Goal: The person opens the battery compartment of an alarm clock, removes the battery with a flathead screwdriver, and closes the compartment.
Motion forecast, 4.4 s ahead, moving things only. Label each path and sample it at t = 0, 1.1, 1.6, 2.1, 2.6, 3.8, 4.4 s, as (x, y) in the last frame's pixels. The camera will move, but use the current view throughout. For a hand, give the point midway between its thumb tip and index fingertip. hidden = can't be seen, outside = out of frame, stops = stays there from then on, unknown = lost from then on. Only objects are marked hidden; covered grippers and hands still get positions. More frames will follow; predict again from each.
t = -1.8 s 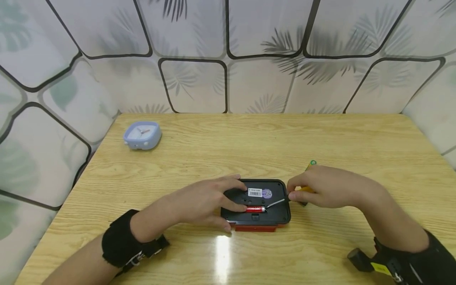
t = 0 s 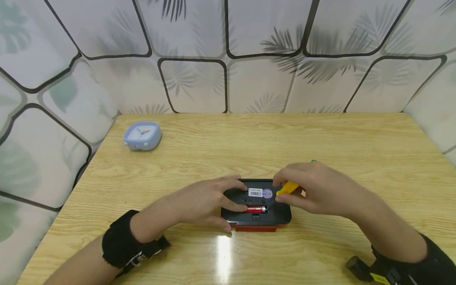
yellow-handled flathead screwdriver: (285, 190) (296, 188) (292, 193) (293, 191) (299, 192) (290, 191) (289, 192)
right hand: (277, 195) (293, 196) (288, 201) (288, 200) (297, 201) (280, 200) (278, 202)

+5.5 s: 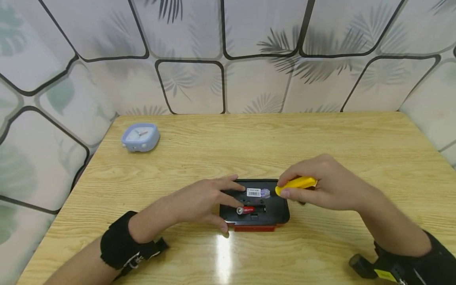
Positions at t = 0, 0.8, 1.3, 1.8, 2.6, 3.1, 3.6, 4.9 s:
yellow-handled flathead screwdriver: (292, 186) (305, 144) (319, 138) (324, 143) (329, 152) (330, 162) (326, 168) (323, 167)
right hand: (279, 193) (300, 146) (317, 139) (321, 142) (327, 154) (336, 168) (333, 170) (293, 158)

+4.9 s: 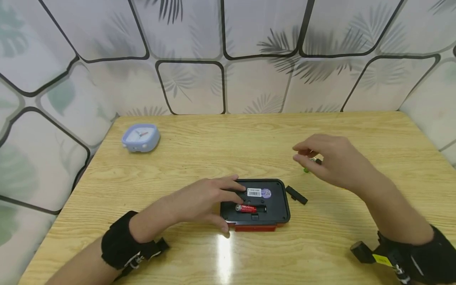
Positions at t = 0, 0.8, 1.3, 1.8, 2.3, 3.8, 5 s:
red AA battery: (246, 209) (242, 208) (246, 209) (249, 209) (252, 209) (286, 183) (300, 176)
right hand: (293, 158) (249, 219) (244, 218) (243, 217) (250, 213) (281, 185) (300, 177)

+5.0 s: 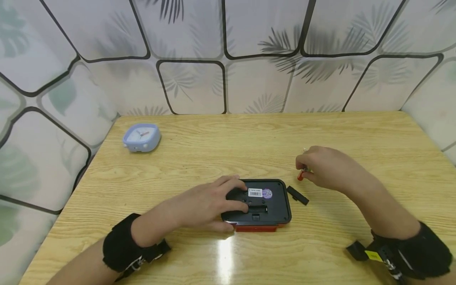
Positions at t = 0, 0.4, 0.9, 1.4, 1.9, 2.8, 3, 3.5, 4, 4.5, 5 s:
black battery cover: (298, 196) (298, 196) (298, 196) (296, 196) (290, 195) (293, 193) (289, 193) (280, 192) (265, 195) stops
right hand: (301, 177) (301, 176) (298, 176) (294, 196) (295, 201) (293, 197) (289, 196) (276, 196) (269, 202) stops

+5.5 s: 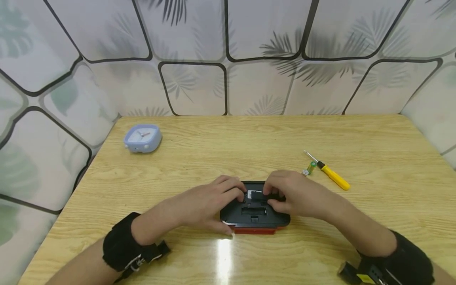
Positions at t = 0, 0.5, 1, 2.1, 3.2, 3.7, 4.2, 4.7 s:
black battery cover: (263, 196) (255, 209) (251, 213) stops
right hand: (268, 200) (262, 214) (260, 215) (263, 215) (262, 219) stops

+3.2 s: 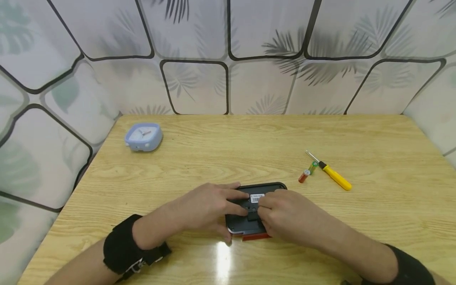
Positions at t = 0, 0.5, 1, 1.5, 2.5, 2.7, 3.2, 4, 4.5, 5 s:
red alarm clock with black back: hidden (258, 210) (258, 210) (258, 210) (256, 207) (255, 201) (247, 196) (248, 197) (255, 199) (253, 199)
right hand: (263, 219) (262, 220) (261, 222) (263, 222) (263, 220) (262, 215) (255, 199) (250, 197) (257, 199) (258, 196)

